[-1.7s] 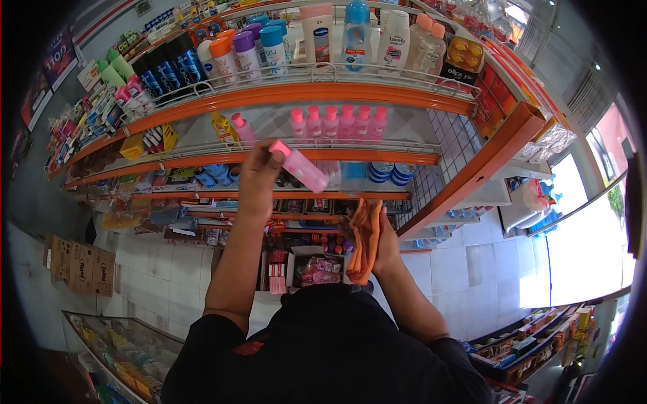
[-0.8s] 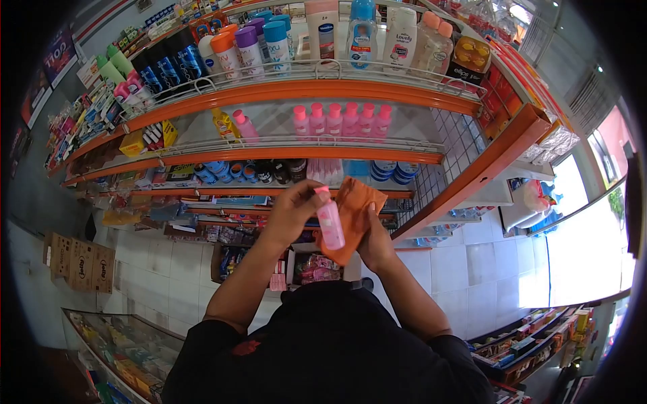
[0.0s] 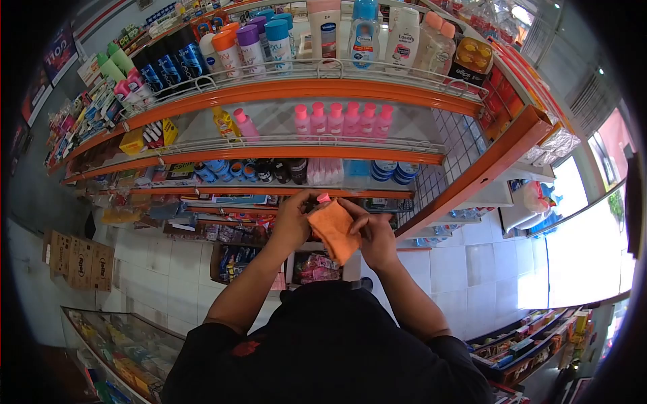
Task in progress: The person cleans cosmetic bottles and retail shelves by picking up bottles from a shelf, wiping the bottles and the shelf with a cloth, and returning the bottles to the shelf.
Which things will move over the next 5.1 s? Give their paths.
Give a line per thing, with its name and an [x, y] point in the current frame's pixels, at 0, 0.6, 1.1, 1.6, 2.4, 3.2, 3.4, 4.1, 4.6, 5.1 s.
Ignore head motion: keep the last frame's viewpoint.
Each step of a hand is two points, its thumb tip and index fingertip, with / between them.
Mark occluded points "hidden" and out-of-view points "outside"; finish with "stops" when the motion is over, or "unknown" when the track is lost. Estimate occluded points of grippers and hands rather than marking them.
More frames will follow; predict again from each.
small pink bottle: [330, 214] [332, 219] [343, 238] [339, 224] [338, 227] [336, 234] [346, 223] [330, 213] [337, 210] [348, 223]
orange cloth: [336, 231] [333, 237] [364, 260] [345, 253] [363, 255] [342, 270] [348, 262] [335, 246] [332, 233] [350, 258]
left hand: [326, 206]/[325, 198] [330, 220]/[334, 205] [335, 236]/[351, 223] [342, 223]/[347, 210] [327, 219]/[342, 205] [337, 216]/[345, 217] [331, 224]/[347, 211] [311, 208]/[336, 205] [333, 224]/[338, 202] [342, 238]/[357, 209]
right hand: [353, 228]/[353, 213] [341, 246]/[342, 219] [369, 259]/[331, 254] [349, 244]/[324, 240] [371, 248]/[339, 260] [347, 269]/[318, 248] [354, 260]/[328, 240] [342, 239]/[326, 218] [337, 224]/[332, 212] [366, 244]/[329, 238]

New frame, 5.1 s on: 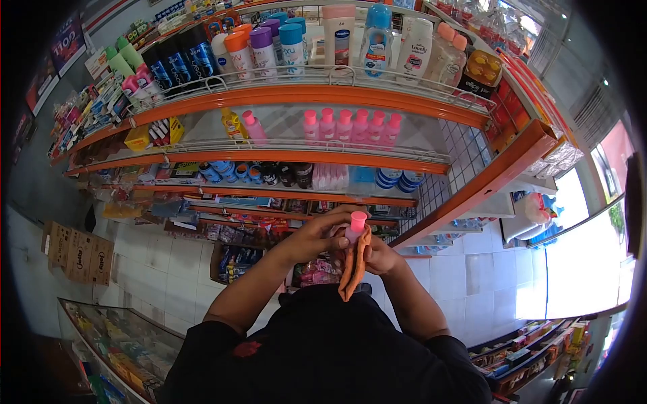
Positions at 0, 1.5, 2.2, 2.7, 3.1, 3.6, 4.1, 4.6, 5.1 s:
small pink bottle: [354, 230] [331, 221] [344, 219] [343, 212] [347, 211] [345, 209] [342, 216] [349, 208] [346, 210]
orange cloth: [355, 265] [343, 250] [355, 235] [352, 230] [356, 228] [356, 227] [359, 231] [358, 227] [347, 239]
left hand: [348, 245]/[363, 217] [326, 235]/[343, 215] [335, 234]/[345, 217] [342, 231]/[340, 205] [339, 228]/[348, 206] [345, 235]/[346, 194] stops
right hand: [371, 252]/[334, 244] [347, 246]/[346, 224] [356, 241]/[364, 210] [354, 233]/[361, 215] [356, 229]/[362, 213] [356, 226]/[362, 214] [354, 231]/[357, 216] [359, 228]/[363, 214] [348, 240]/[354, 222]

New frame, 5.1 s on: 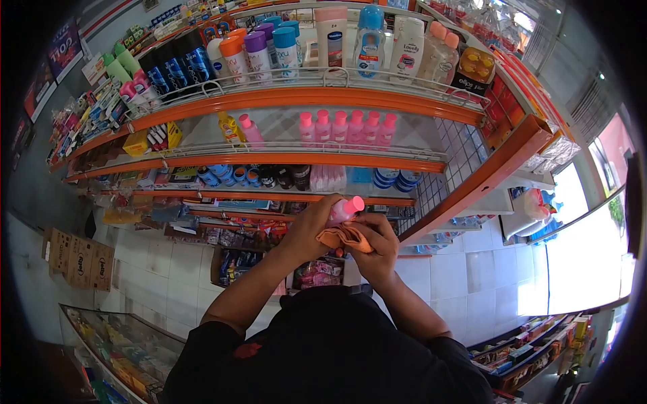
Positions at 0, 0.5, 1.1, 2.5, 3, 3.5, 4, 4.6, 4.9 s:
small pink bottle: [343, 210] [346, 211] [337, 215] [333, 226] [330, 234] [323, 208] [268, 135] [287, 127] [287, 128]
orange cloth: [345, 238] [354, 234] [348, 238] [366, 221] [354, 232] [361, 228] [380, 238] stops
left hand: [346, 236]/[343, 198] [340, 231]/[346, 200] [345, 239]/[336, 199] [336, 238]/[333, 211] [344, 245]/[342, 223] [323, 214]/[322, 198] [276, 141]/[265, 129] [293, 135]/[284, 123] [290, 135]/[283, 123]
right hand: [346, 239]/[351, 222] [352, 237]/[359, 218] [350, 236]/[352, 217] [362, 228]/[366, 197] [360, 229]/[363, 216] [363, 228]/[368, 212] [383, 235]/[388, 224] [383, 247]/[388, 231] [380, 245]/[384, 229]

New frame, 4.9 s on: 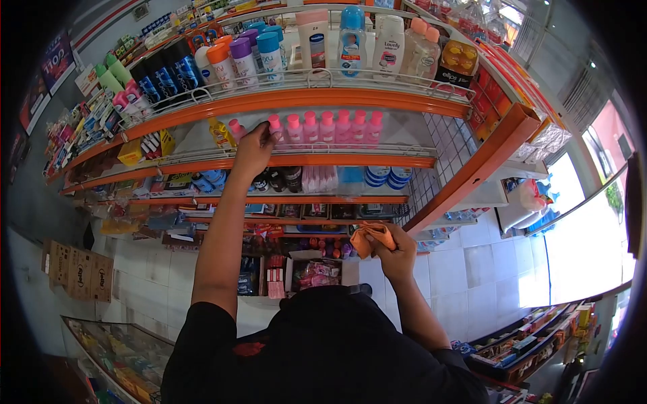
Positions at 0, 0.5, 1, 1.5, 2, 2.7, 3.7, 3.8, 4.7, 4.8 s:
small pink bottle: [239, 132] [239, 132] [239, 132] [229, 134] [224, 161] [272, 246] [266, 264] [252, 269] [219, 279] [218, 283]
orange cloth: [371, 238] [368, 235] [362, 227] [334, 233] [300, 266] [281, 267] [277, 294] [270, 297] [245, 302] [246, 306]
left hand: [279, 137]/[272, 126] [278, 136]/[273, 121] [269, 136]/[261, 123] [243, 144]/[231, 132] [234, 164]/[230, 147] [273, 253]/[274, 242] [271, 276]/[272, 246] [255, 279]/[256, 247] [217, 292]/[229, 268] [216, 296]/[231, 274]
right hand: [372, 241]/[375, 226] [369, 238]/[372, 223] [363, 224]/[366, 214] [336, 225]/[336, 217] [303, 253]/[294, 250] [275, 268]/[283, 247] [273, 288]/[267, 269] [264, 286]/[255, 276] [236, 298]/[233, 277] [239, 303]/[228, 285]

